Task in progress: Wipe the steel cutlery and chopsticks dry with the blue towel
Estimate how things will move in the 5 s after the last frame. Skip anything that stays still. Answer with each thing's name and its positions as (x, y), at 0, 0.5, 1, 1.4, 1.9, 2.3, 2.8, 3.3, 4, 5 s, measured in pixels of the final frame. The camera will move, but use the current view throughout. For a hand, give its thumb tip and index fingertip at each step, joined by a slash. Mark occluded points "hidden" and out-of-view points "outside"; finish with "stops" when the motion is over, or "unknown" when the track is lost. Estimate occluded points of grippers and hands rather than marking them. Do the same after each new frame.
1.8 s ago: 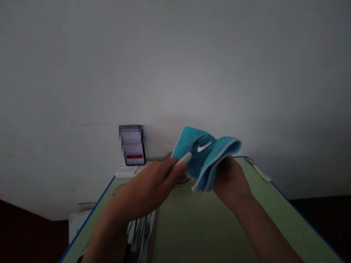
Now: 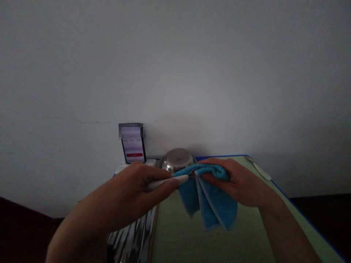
blue towel: (208, 191) (203, 192) (205, 191) (205, 193) (209, 194) (204, 183) (208, 188) (208, 188) (206, 189) (208, 195)
steel fork with white handle: hidden hidden (176, 187) (174, 188) (186, 176) (188, 166) (185, 169) (186, 168) (181, 172) (182, 173)
right hand: (206, 177)/(191, 166) (198, 176)/(186, 170) (200, 182)/(181, 168) (194, 179)/(187, 180) (204, 179)/(188, 165) (197, 171)/(188, 158) (194, 178)/(194, 175) (200, 175)/(194, 173) (197, 181)/(189, 172) (200, 183)/(186, 176)

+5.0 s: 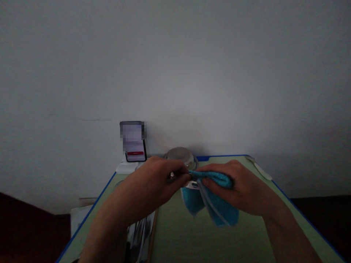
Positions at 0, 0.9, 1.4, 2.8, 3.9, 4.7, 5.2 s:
blue towel: (212, 195) (210, 186) (214, 182) (214, 182) (206, 178) (210, 208) (211, 203)
steel fork with white handle: (185, 173) (188, 166) (195, 191) (195, 189) (178, 177) (181, 191) (181, 189)
left hand: (190, 178)/(190, 181) (188, 168)/(186, 174) (194, 171)/(190, 175) (199, 172)/(196, 178) (181, 182)/(181, 188) (180, 199)/(184, 196) (185, 196)/(181, 199)
right hand: (204, 183)/(190, 176) (205, 173)/(199, 170) (202, 169)/(196, 166) (209, 159)/(205, 161) (202, 175)/(193, 158) (196, 200)/(194, 201) (191, 187)/(190, 172)

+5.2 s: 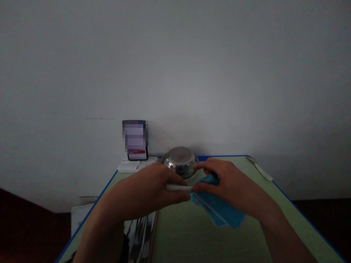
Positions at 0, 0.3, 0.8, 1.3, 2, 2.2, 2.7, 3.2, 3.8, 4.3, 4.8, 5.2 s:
blue towel: (217, 203) (209, 179) (203, 179) (202, 166) (218, 169) (210, 172) (216, 193) (221, 200) (216, 201) (214, 196) (209, 200) (215, 204)
steel fork with white handle: (185, 188) (182, 173) (189, 167) (188, 164) (187, 174) (183, 167) (193, 176) (189, 176) (188, 181) stops
left hand: (190, 196)/(185, 198) (191, 174)/(184, 184) (188, 166)/(178, 185) (189, 163)/(178, 180) (188, 174)/(178, 189) (183, 164)/(170, 183) (201, 185)/(200, 182) (188, 184)/(192, 181) (190, 188)/(186, 194) (190, 187)/(188, 193) (190, 187)/(192, 188) (192, 188)/(191, 192)
right hand: (195, 186)/(194, 172) (202, 172)/(207, 162) (200, 175)/(197, 163) (194, 181)/(198, 150) (225, 162)/(211, 158) (212, 202)/(196, 171) (204, 183)/(199, 176) (214, 176)/(217, 187) (207, 182)/(199, 178) (205, 182)/(193, 169) (200, 183)/(186, 174) (205, 190)/(200, 177)

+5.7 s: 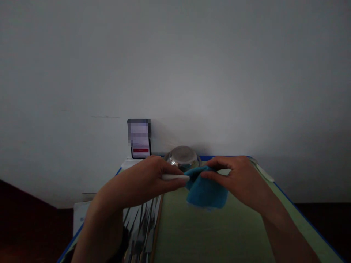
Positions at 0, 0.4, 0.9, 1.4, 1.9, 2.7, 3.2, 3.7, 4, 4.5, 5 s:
blue towel: (207, 188) (196, 190) (211, 196) (228, 197) (226, 204) (232, 190) (232, 179) (230, 184) (225, 177) (228, 186) (230, 192)
steel fork with white handle: (182, 178) (180, 177) (187, 173) (195, 169) (198, 174) (193, 168) (192, 167) (175, 192) (174, 197) (193, 207) (193, 217)
left hand: (188, 180)/(184, 188) (185, 181)/(184, 186) (193, 176)/(188, 179) (198, 175)/(195, 167) (201, 171)/(186, 175) (196, 173)/(188, 170) (198, 170)/(194, 173) (197, 169)/(197, 166) (194, 167)/(187, 173) (205, 168)/(196, 178) (207, 170)/(199, 181)
right hand: (204, 173)/(201, 170) (194, 172)/(190, 171) (196, 179)/(198, 177) (224, 170)/(212, 168) (215, 173)/(210, 173) (220, 166)/(212, 167) (223, 156)/(216, 158) (221, 156)/(216, 163) (224, 155)/(217, 167) (215, 162)/(209, 169) (218, 163)/(219, 171)

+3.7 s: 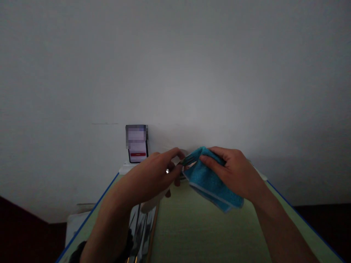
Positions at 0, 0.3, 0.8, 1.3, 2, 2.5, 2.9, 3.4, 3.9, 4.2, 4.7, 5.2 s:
blue towel: (210, 178) (207, 173) (208, 179) (209, 183) (207, 168) (195, 182) (202, 200) (212, 204) (211, 206) (221, 206) (214, 206) (219, 204)
steel fork with white handle: (167, 186) (167, 190) (181, 196) (180, 203) (181, 172) (187, 153) (184, 162) (187, 174) (188, 169) (191, 176) (191, 171) (193, 174)
left hand: (185, 167)/(186, 166) (183, 166)/(178, 172) (191, 167)/(185, 175) (191, 167)/(186, 177) (178, 161)/(179, 158) (191, 156)/(185, 158) (192, 165)/(182, 170) (183, 163)/(173, 178) (196, 168)/(183, 181) (180, 165)/(171, 179) (195, 168)/(181, 181) (182, 165)/(178, 176)
right hand: (202, 157)/(201, 163) (204, 155)/(202, 166) (197, 161)/(194, 167) (199, 162)/(202, 169) (213, 152)/(214, 164) (192, 163)/(185, 168) (187, 173)/(187, 177) (195, 182)/(196, 186) (191, 180)/(190, 184) (201, 183)/(201, 186) (194, 181)/(193, 181) (200, 184)/(201, 185)

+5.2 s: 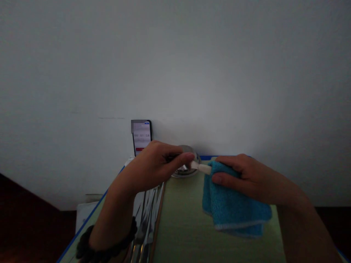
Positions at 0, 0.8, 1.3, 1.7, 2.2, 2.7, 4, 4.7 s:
blue towel: (234, 202) (232, 201) (227, 196) (221, 194) (219, 190) (218, 190) (220, 192) (223, 158)
steel fork with white handle: (203, 169) (202, 165) (199, 160) (200, 167) (200, 163) (199, 167) (198, 162) (215, 150)
left hand: (192, 158)/(187, 170) (201, 153)/(188, 170) (192, 165)/(192, 156) (197, 174)/(200, 162) (198, 165)/(198, 163) (198, 170)/(197, 170) (196, 162)/(192, 170) (194, 180)/(197, 186)
right hand: (212, 179)/(211, 180) (207, 176)/(210, 180) (207, 170)/(213, 177) (207, 171)/(211, 179) (203, 168)/(209, 174) (206, 170)/(207, 176) (204, 165)/(206, 168) (234, 136)/(230, 137)

